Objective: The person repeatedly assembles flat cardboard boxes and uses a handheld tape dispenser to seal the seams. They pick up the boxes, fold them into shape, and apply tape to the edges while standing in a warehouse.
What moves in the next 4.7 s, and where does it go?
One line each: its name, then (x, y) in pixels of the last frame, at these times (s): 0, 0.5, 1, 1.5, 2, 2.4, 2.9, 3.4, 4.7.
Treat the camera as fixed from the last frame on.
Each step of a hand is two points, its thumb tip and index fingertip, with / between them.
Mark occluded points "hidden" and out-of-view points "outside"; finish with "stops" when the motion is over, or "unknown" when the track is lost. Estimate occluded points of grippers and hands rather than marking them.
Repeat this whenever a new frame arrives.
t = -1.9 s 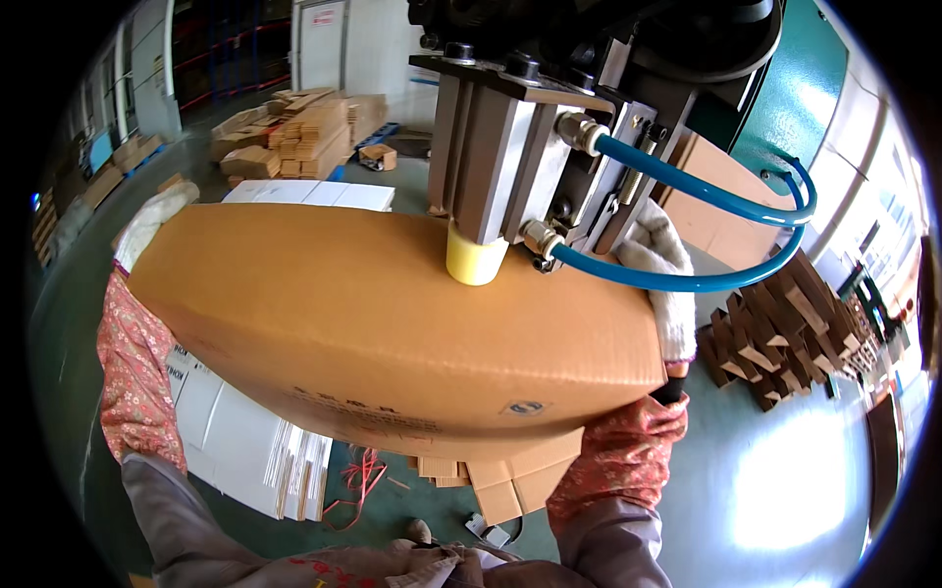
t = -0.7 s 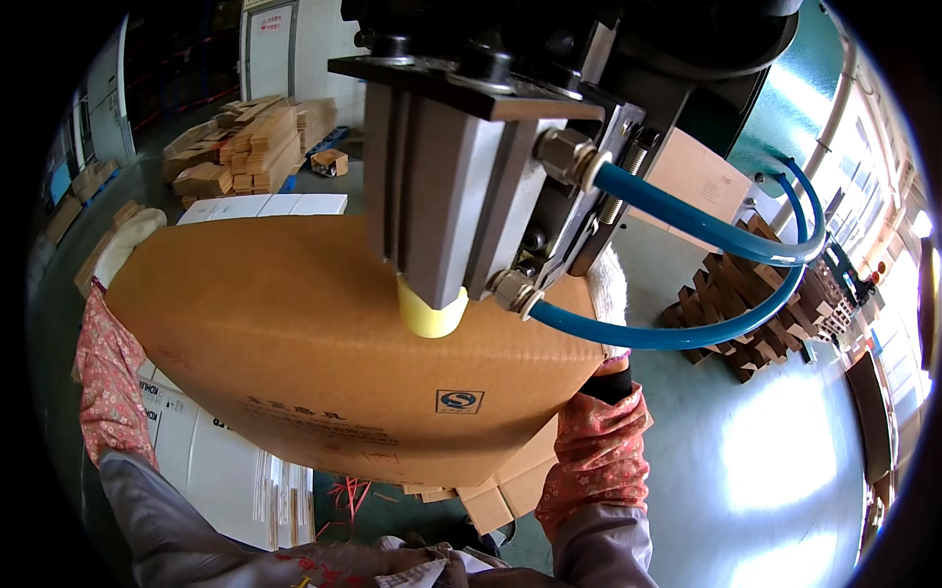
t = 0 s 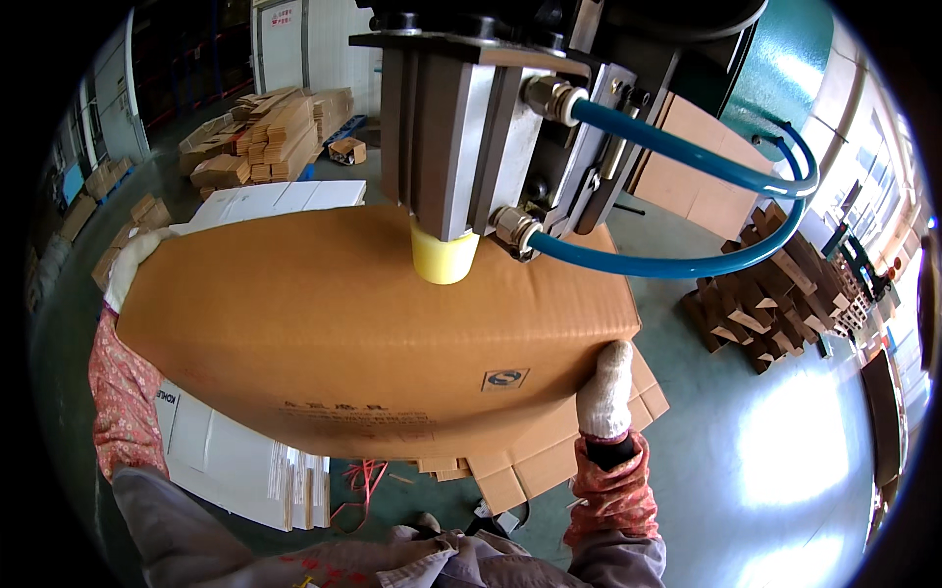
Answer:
brown cardboard box tray: (383, 335) (410, 366) (566, 357) (559, 350) (345, 500) (271, 533) (379, 480) (458, 459) (464, 409)
left hand: (156, 228)/(175, 237) (182, 251)/(205, 235) (448, 197)/(445, 196) (388, 208)/(413, 214) (151, 505)/(122, 469) (514, 527)/(529, 501) (519, 575)/outside (272, 323)/(261, 299) (254, 270)/(290, 262)
right hand: (606, 340)/(590, 312) (709, 340)/(688, 314) (792, 330)/(774, 316) (775, 308)/(762, 298) (683, 338)/(677, 306) outside/(272, 569) (533, 514)/(529, 491) (645, 485)/(644, 479) (648, 431)/(627, 419)

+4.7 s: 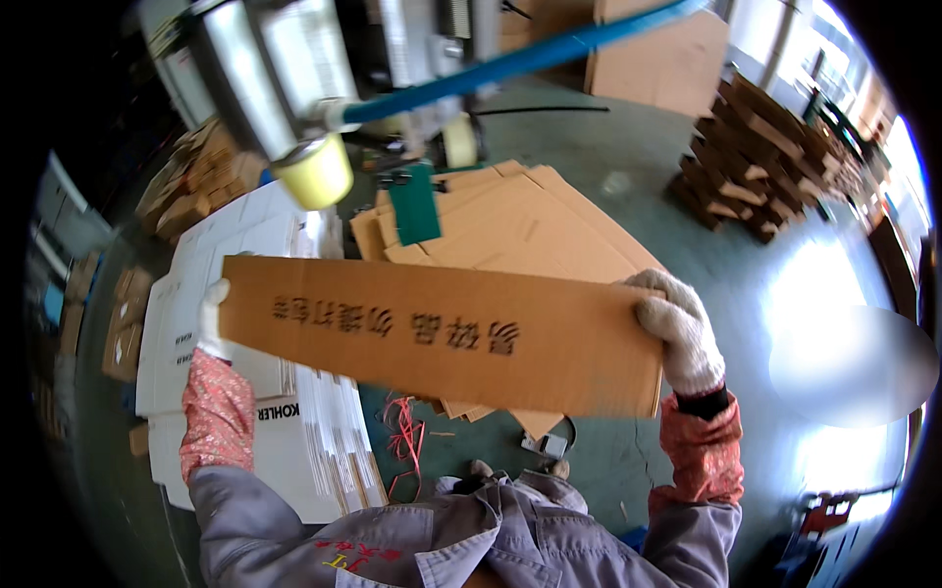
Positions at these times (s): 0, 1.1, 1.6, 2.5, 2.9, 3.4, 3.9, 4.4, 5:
brown cardboard box tray: (442, 335) (240, 266) (301, 307) (506, 243) (563, 301) (741, 338) (699, 408) (698, 387) (698, 387)
brown cardboard box tray: (530, 243) (530, 243) (530, 243) (530, 243) (530, 243) (530, 243) (541, 295) (534, 300) (561, 319)
left hand: (219, 278)/(252, 257) (141, 217)/(147, 211) (157, 324)/(185, 289) (302, 115)/(336, 116) (387, 303)/(404, 327) (763, 469)/(742, 455) (559, 403)/(530, 400) (456, 421)/(460, 409) (254, 354)/(273, 335)
right hand: (646, 309)/(622, 301) (516, 95)/(497, 84) (708, 256)/(680, 226) (774, 178)/(752, 168) (811, 203)/(780, 181) (803, 442)/(788, 434) (701, 435)/(703, 445) (648, 315)/(641, 326) (798, 280)/(791, 267)

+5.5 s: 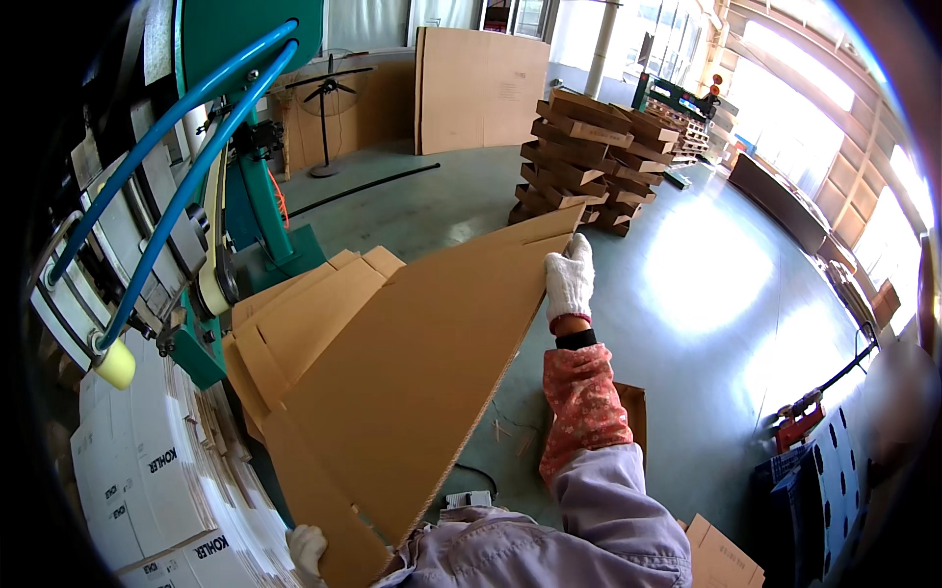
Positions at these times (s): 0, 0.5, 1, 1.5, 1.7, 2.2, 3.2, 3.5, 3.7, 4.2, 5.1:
brown cardboard box tray: (405, 382) (397, 405) (396, 448) (355, 474) (345, 492) (355, 488) (221, 470) (192, 438) (186, 421) (192, 412) (285, 400)
left hand: (252, 542)/(261, 525) (189, 507)/(178, 513) (247, 559)/(230, 565) outside/(226, 571) outside/(244, 582) outside/(211, 586) unknown
right hand: (555, 255)/(562, 235) (551, 237)/(545, 245) (539, 427)/(547, 405) (542, 464)/(553, 443) (543, 467)/(557, 446) (554, 530)/(523, 488) (267, 264)/(245, 233) (251, 251)/(262, 198) (259, 235)/(271, 176) (259, 245)/(272, 174) (598, 215)/(588, 203)

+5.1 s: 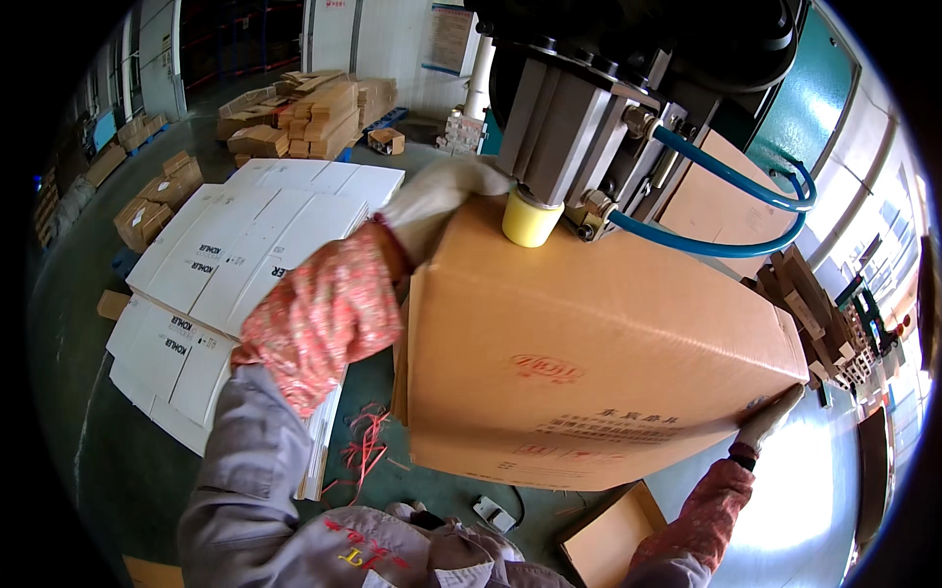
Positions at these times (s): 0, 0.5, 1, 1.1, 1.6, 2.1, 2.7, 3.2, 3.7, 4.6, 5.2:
brown cardboard box tray: (589, 360) (601, 355) (473, 331) (395, 377) (330, 418) (424, 375) (466, 431) (497, 421) (507, 383) (412, 275) (408, 275)
left hand: (503, 183)/(522, 183) (526, 156)/(538, 162) (282, 310)/(287, 304) (186, 380)/(192, 368) (542, 557)/(536, 551) (496, 530)/(434, 539) (354, 320)/(317, 298) (358, 379)/(401, 375) (412, 257)/(423, 249) (246, 106)/(250, 112) (266, 109)/(269, 115)
right hand: (799, 391)/(794, 376) (795, 374)/(789, 365) (781, 371)/(762, 344) (754, 354)/(724, 333) (286, 510)/(245, 460) (535, 490)/(518, 464) (622, 473)/(629, 470) (641, 444)/(639, 435) (647, 434)/(653, 404) (651, 233)/(639, 215) (652, 232)/(659, 203)

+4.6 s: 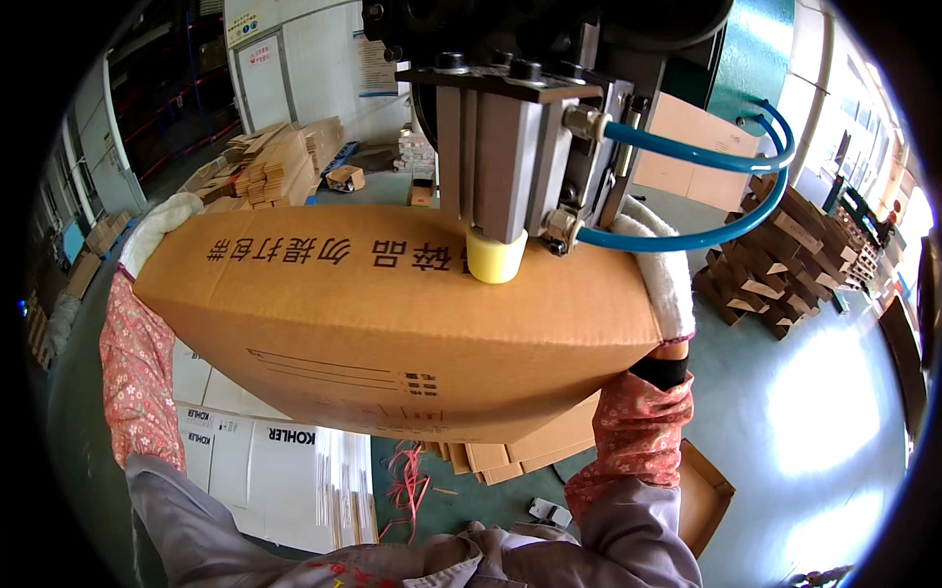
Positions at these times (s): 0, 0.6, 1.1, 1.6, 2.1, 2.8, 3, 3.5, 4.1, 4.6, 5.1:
brown cardboard box tray: (397, 316) (395, 315) (476, 358) (606, 329) (608, 335) (734, 480) (745, 482) (707, 475) (689, 486) (707, 481) (707, 481)
brown cardboard box tray: (537, 441) (537, 441) (537, 441) (537, 441) (537, 441) (537, 441) (537, 441) (537, 441) (537, 441) (539, 381) (658, 366)
left hand: (184, 202)/(190, 206) (206, 196)/(211, 202) (260, 288)/(282, 275) (470, 194)/(473, 192) (462, 199)/(462, 204) (751, 524)/(731, 515) (750, 519)/(736, 510) (651, 520)/(646, 513) (578, 507)/(575, 505) (419, 463)/(401, 458) (425, 453)/(423, 451)
right hand: (623, 216)/(606, 199) (624, 210)/(623, 177) (761, 359)/(728, 322) (818, 302)/(804, 290) (814, 299)/(805, 286) (792, 543)/(776, 543) outside/(712, 585) (710, 574)/(708, 584) (638, 527)/(640, 527) (671, 415)/(682, 403) (667, 401)/(672, 399)

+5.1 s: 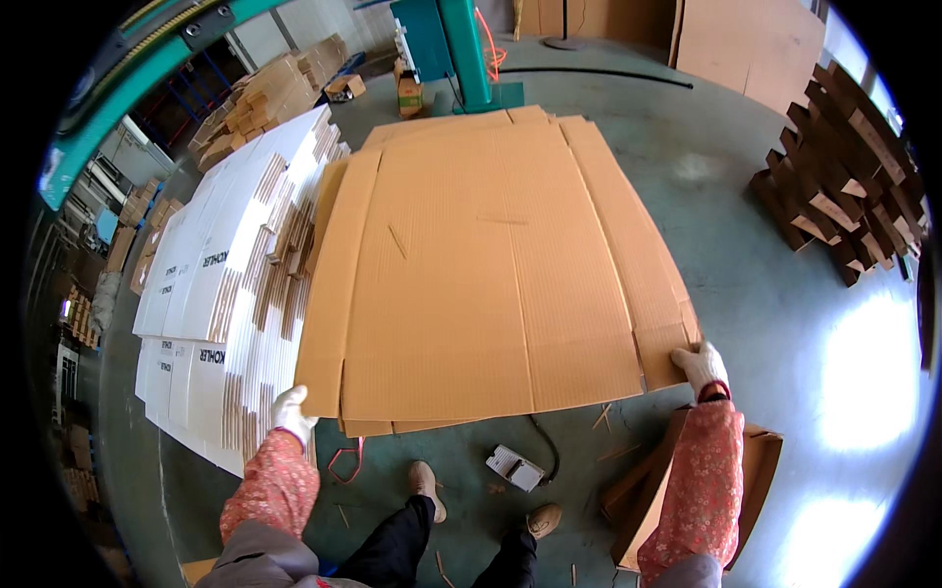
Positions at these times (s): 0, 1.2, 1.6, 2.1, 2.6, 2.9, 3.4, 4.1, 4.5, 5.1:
brown cardboard box tray: (493, 279) hidden (117, 503) (118, 471) hidden hidden (66, 289) (110, 224) (70, 233) (95, 248)
left hand: (299, 386)/(305, 382) (200, 453)/(187, 429) (187, 512)/(195, 440) (163, 424)/(161, 418) (131, 271)/(161, 222) (77, 246)/(103, 216) unknown
right hand: (679, 351)/(690, 347) outside outside outside outside unknown

